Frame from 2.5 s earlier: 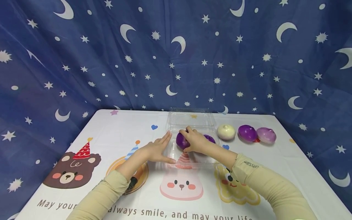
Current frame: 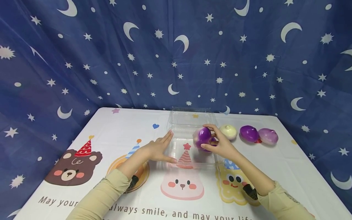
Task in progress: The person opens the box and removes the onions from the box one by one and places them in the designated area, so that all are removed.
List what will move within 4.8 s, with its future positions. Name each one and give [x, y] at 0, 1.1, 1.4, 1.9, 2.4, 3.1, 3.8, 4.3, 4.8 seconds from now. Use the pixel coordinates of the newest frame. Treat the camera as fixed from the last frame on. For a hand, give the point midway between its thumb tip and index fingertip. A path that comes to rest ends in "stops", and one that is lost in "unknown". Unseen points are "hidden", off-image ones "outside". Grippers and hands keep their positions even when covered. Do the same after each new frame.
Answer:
purple and white onion: [203, 137] [214, 143] [218, 143] [222, 140] [226, 139] [235, 141] [238, 142] [236, 145] [235, 147]
right hand: [201, 136] [214, 143] [217, 140] [225, 132] [228, 137] [234, 140] [237, 142] [235, 145] [234, 147]

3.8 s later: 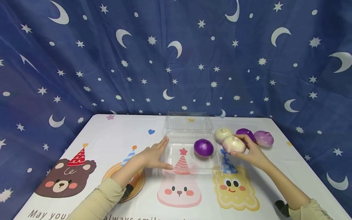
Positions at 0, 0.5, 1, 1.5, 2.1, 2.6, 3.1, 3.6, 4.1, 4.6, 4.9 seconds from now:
purple and white onion: [234, 145] [232, 148] [231, 150] stops
right hand: [233, 145] [231, 148] [230, 150] [230, 152] [229, 151] [229, 152] [230, 148] [227, 141] [218, 141] [208, 140] [206, 140]

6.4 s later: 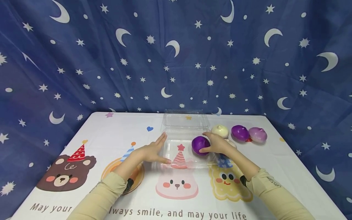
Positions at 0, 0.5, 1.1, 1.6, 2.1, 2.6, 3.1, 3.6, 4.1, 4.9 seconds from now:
dark purple onion: [201, 145] [200, 145] [201, 145] [200, 143] [200, 141] [200, 140] [206, 139] [218, 135] [229, 135] [243, 137]
right hand: [201, 142] [201, 144] [201, 144] [200, 141] [199, 140] [200, 139] [205, 138] [218, 135] [229, 135] [244, 137]

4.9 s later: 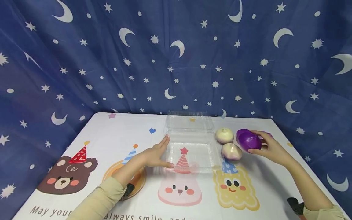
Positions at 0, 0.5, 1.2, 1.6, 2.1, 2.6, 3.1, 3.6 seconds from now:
dark purple onion: [250, 142] [257, 146] [255, 150] [254, 152] stops
right hand: [250, 142] [257, 146] [254, 150] [253, 152] [252, 152] [253, 151] [254, 150] unknown

